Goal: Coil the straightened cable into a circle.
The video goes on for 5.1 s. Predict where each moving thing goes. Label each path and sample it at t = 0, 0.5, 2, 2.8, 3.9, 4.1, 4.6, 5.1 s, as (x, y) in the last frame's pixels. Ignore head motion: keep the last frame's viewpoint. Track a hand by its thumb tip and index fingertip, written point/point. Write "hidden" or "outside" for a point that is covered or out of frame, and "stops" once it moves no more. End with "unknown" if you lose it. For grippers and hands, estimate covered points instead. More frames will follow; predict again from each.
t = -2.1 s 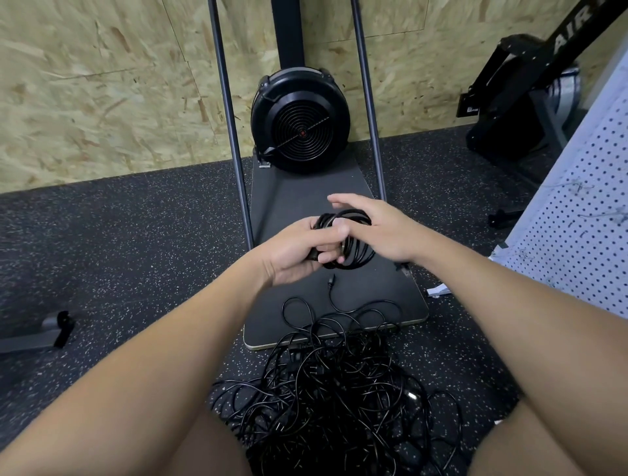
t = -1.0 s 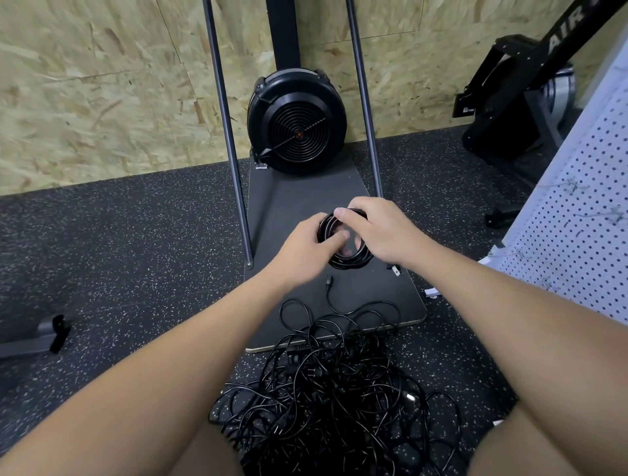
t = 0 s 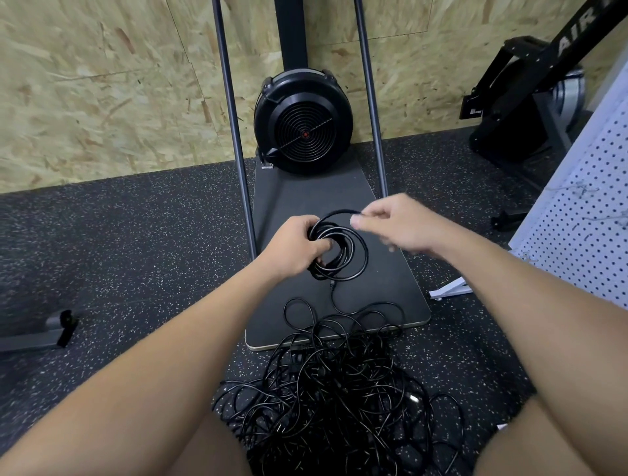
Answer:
black cable with metal connector: (337, 248) (339, 267) (340, 247) (352, 251) (350, 254) (349, 253) (340, 251) (341, 248)
left hand: (328, 244)/(323, 244) (333, 263)/(329, 260) (340, 232)/(324, 240) (346, 236)/(331, 236) (341, 238)/(328, 239) (340, 238)/(327, 238) (331, 236)/(328, 224) (343, 232)/(324, 233)
right hand: (351, 220)/(361, 232) (339, 230)/(342, 236) (375, 223)/(377, 231) (353, 215)/(354, 241) (363, 269)/(346, 251) (351, 270)/(346, 249) (360, 204)/(359, 211) (374, 197)/(379, 196)

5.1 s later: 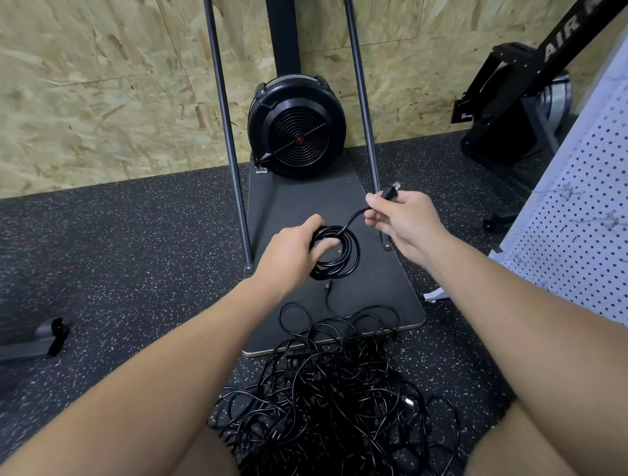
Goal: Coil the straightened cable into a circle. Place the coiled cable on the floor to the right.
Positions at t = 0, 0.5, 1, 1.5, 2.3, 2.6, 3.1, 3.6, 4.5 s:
black cable with metal connector: (334, 252) (326, 240) (346, 250) (342, 242) (335, 264) (340, 265) (343, 240) (354, 219) (450, 305)
left hand: (335, 237)/(317, 238) (319, 224)/(307, 231) (340, 234)/(343, 232) (333, 222)/(335, 217) (332, 264)/(335, 235) (334, 245)/(337, 229) (325, 238)/(329, 199) (342, 220)/(339, 224) (437, 309)/(436, 304)
right hand: (366, 202)/(371, 201) (353, 227)/(352, 238) (352, 228)/(345, 233) (357, 228)/(342, 237) (352, 260)/(342, 265) (341, 255)/(350, 263) (346, 215)/(335, 220) (370, 196)/(360, 194) (473, 308)/(471, 304)

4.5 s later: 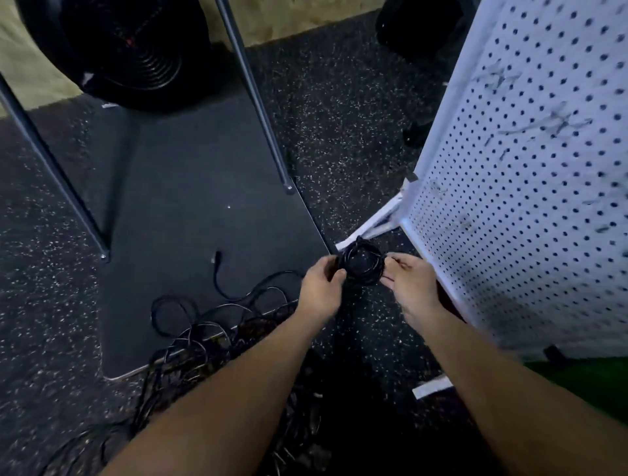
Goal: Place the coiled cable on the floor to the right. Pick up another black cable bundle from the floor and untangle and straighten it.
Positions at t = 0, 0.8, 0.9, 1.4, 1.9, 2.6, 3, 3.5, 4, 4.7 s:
black power cord with two-prong plug: hidden hidden hidden (224, 340) (208, 336) (181, 358) (216, 356) (213, 365) (20, 334) outside
left hand: (343, 272)/(343, 264) (340, 281)/(340, 264) (327, 285)/(327, 270) (196, 346)/(197, 331) (184, 348)/(194, 327) (163, 334)/(165, 347) (184, 366)/(183, 362) (196, 378)/(194, 348) outside outside
right hand: (386, 260)/(384, 257) (377, 262)/(378, 254) (356, 270)/(356, 262) (242, 333)/(245, 322) (225, 339)/(224, 337) (184, 317)/(180, 302) (262, 360)/(247, 346) (222, 335)/(219, 346) (53, 229)/(45, 241) (37, 166)/(47, 166)

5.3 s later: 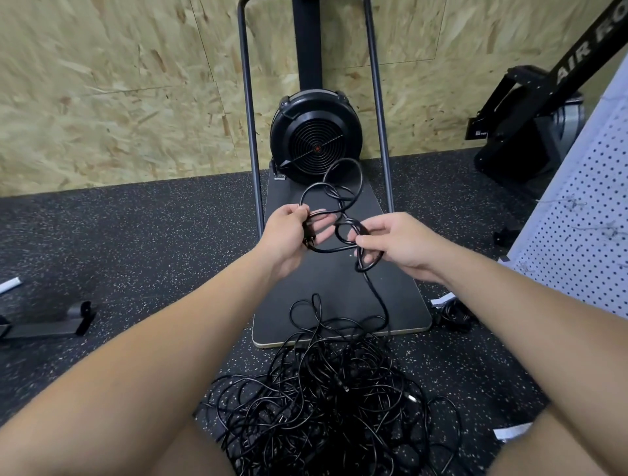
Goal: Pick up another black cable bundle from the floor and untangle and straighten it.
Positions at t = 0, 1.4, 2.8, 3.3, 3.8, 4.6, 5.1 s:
black power cord with two-prong plug: (341, 221) (339, 254) (344, 253) (338, 242) (360, 267) (349, 248) (343, 250)
left hand: (304, 210)/(309, 210) (318, 250)/(326, 245) (334, 247)/(335, 224) (300, 224)/(305, 211) (350, 279)/(351, 249) (339, 232)/(347, 232) (312, 233)/(309, 218)
right hand: (359, 243)/(353, 241) (367, 223)/(364, 241) (371, 221)/(356, 221) (376, 249)/(380, 256) (373, 231)/(369, 238) (402, 242)/(388, 231) (408, 237)/(391, 238)

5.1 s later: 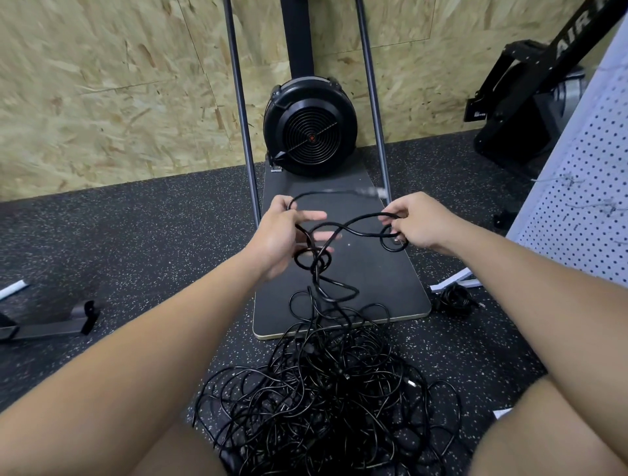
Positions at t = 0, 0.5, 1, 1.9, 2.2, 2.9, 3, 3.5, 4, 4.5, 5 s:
black power cord with two-prong plug: (334, 238) (326, 256) (329, 249) (325, 238) (331, 237) (330, 235) (331, 236) (327, 245) (341, 267) (331, 258) (330, 251)
left hand: (301, 223)/(298, 208) (312, 228)/(309, 225) (324, 237)/(318, 218) (335, 244)/(310, 222) (325, 229)/(312, 234) (311, 235)/(314, 229) (318, 222)/(317, 229) (297, 238)/(303, 253) (322, 242)/(317, 255) (293, 242)/(303, 242) (304, 231)/(299, 204)
right hand: (400, 223)/(383, 224) (326, 234)/(348, 243) (343, 246)/(340, 243) (343, 232)/(336, 236) (350, 224)/(345, 235) (353, 216)/(350, 225) (353, 219)/(347, 226) (348, 215)/(340, 225) (340, 226)/(346, 254) (366, 189)/(360, 205) (351, 231)/(358, 246)

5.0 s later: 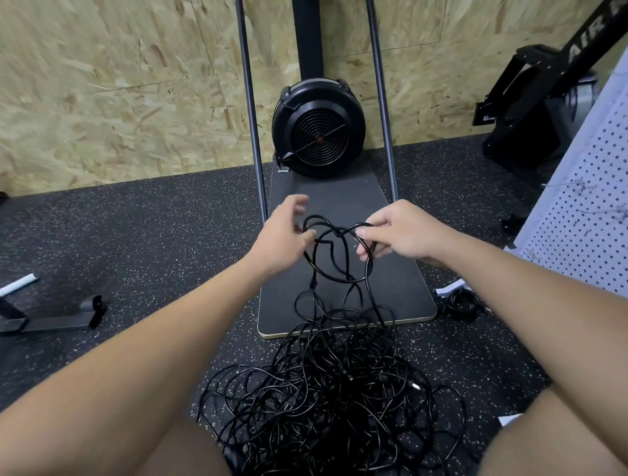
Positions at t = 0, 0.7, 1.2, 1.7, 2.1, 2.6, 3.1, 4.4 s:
black power cord with two-prong plug: (339, 251) (337, 252) (332, 246) (342, 266) (347, 265) (328, 267) (342, 262) (372, 238)
left hand: (312, 231)/(309, 204) (312, 224)/(310, 243) (285, 216)/(288, 230) (333, 223)/(345, 224) (333, 216)/(347, 217) (287, 211)/(292, 226) (335, 226)/(341, 236) (336, 216)/(339, 241)
right hand: (360, 231)/(366, 246) (370, 225)/(367, 236) (397, 233)/(378, 216) (337, 255)/(348, 246) (345, 270)/(358, 259) (401, 232)/(385, 241) (347, 239)/(344, 241) (388, 216)/(399, 222)

